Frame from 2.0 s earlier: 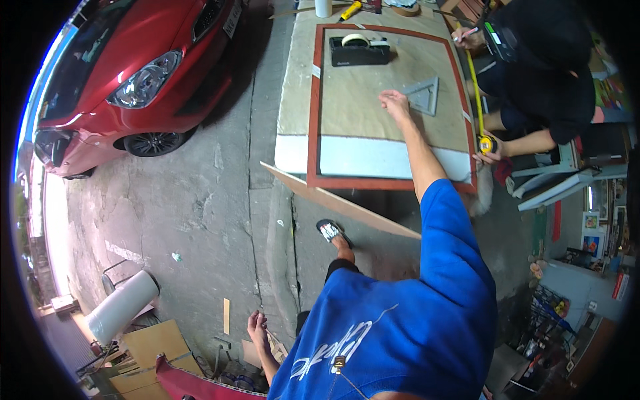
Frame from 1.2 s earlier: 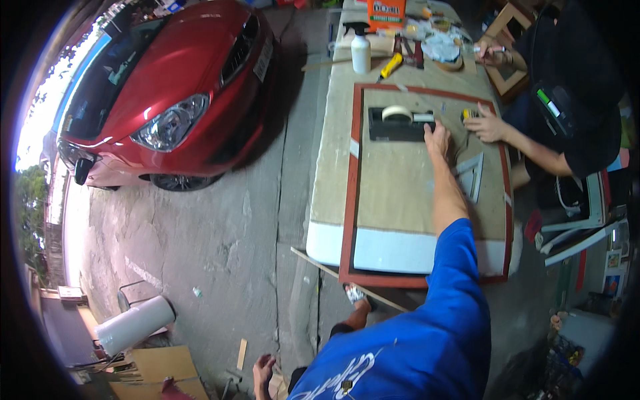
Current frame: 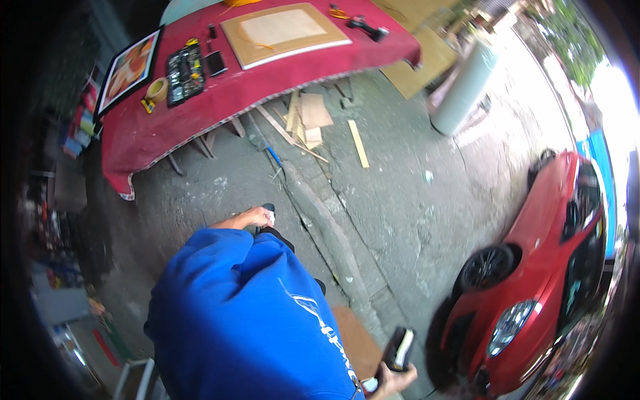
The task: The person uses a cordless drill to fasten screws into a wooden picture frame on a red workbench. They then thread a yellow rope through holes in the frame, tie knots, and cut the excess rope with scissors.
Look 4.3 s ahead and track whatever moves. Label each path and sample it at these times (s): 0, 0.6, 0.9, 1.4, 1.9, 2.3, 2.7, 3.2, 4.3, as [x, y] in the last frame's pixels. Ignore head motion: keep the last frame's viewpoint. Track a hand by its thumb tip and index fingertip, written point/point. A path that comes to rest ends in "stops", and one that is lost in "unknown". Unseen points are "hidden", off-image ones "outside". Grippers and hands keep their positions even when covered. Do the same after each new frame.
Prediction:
black tape dispenser: [397, 354] [197, 84] [136, 99] [128, 116] [129, 110] stops
short yellow hanging rope: [250, 39] [250, 39] [250, 39] [250, 39] [250, 39] [250, 39] [246, 57] [246, 57] [252, 50]
small piece of masking tape: hidden hidden hidden hidden hidden hidden [289, 47] [263, 23] [253, 20]
left hand: [271, 225]/[268, 220] [192, 236]/[194, 240] [245, 256]/[249, 258] [207, 218]/[211, 219] [201, 200]/[203, 202] [196, 83]/[193, 82] [250, 19]/[247, 27] [252, 26]/[252, 30] [252, 23]/[254, 24]
right hand: [381, 359]/[407, 361] [223, 105]/[228, 82] [154, 110]/[155, 93] [137, 118]/[144, 123] [154, 114]/[155, 113] [226, 67]/[228, 68] [287, 47]/[289, 49] [263, 21]/[262, 26] [255, 19]/[252, 18]

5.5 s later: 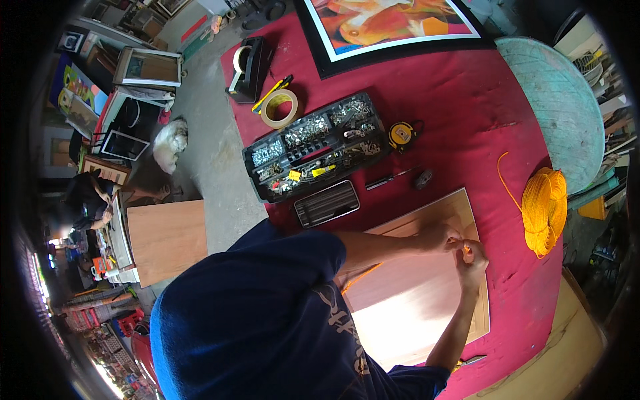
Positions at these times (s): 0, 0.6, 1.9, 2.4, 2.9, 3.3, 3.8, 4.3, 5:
short yellow hanging rope: [366, 272] [368, 272] hidden [384, 258] [381, 256] [382, 258] [408, 242] [414, 245] [419, 267]
left hand: [461, 247]/[457, 244] [458, 243]/[457, 242] [469, 235]/[470, 235] [458, 237]/[453, 240] [457, 237]/[453, 239] [458, 237]/[457, 236] [375, 284]/[384, 283] [340, 286]/[347, 279] [355, 279]/[357, 273]
right hand: [463, 249]/[465, 243] [462, 244]/[468, 236] [472, 271]/[475, 261] [459, 244]/[466, 234] [453, 239]/[456, 236] [457, 242]/[459, 241] [461, 245]/[472, 243] [375, 247]/[384, 242] [245, 85]/[245, 92]

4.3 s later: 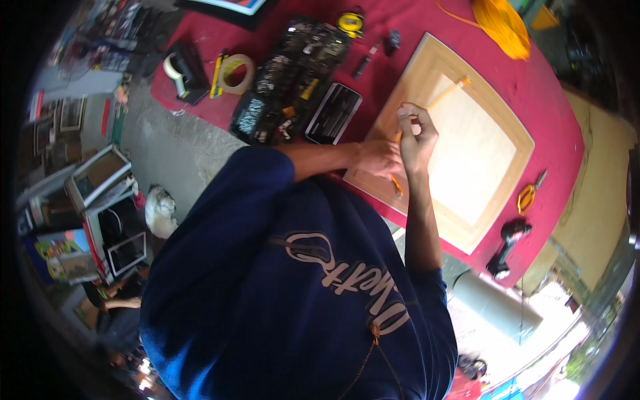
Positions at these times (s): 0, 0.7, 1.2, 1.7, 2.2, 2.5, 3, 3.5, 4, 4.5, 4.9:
short yellow hanging rope: [425, 108] [434, 118] [435, 122] [408, 125] [408, 124] [409, 122] stops
small piece of masking tape: hidden hidden hidden [381, 179] [384, 169] [381, 171] [383, 163] [391, 159] [385, 165] [385, 169] [390, 165]
left hand: [394, 182]/[395, 171] [401, 168]/[399, 162] [396, 179]/[393, 173] [383, 166]/[382, 164] [385, 163]/[382, 161] [386, 161]/[382, 158] [383, 155]/[380, 152] [388, 163]/[390, 160] [387, 149]/[384, 148] [384, 152]/[380, 149] [384, 155]/[386, 154]
right hand: [401, 112]/[403, 105] [191, 85]/[194, 92] [192, 109]/[197, 106] [388, 181]/[374, 181] [387, 168]/[370, 173] [394, 176]/[390, 178] [380, 165]/[389, 164] [396, 160]/[408, 146] [382, 168]/[406, 161] [391, 167]/[404, 155] [386, 163]/[411, 144]

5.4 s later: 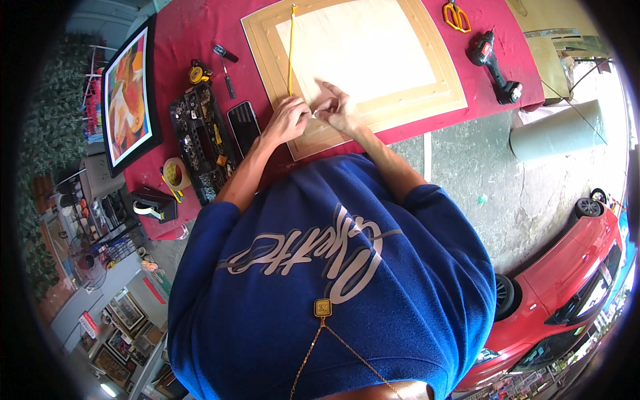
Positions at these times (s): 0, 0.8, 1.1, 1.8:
short yellow hanging rope: [290, 76] [290, 75] [285, 72] [278, 66]
left hand: [306, 116]/[305, 115] [307, 110]/[303, 111] [304, 111]/[302, 112] [278, 85]/[263, 83]
right hand: [318, 114]/[322, 83] [311, 117]/[308, 97] [311, 118]/[308, 99] [312, 112]/[311, 106]

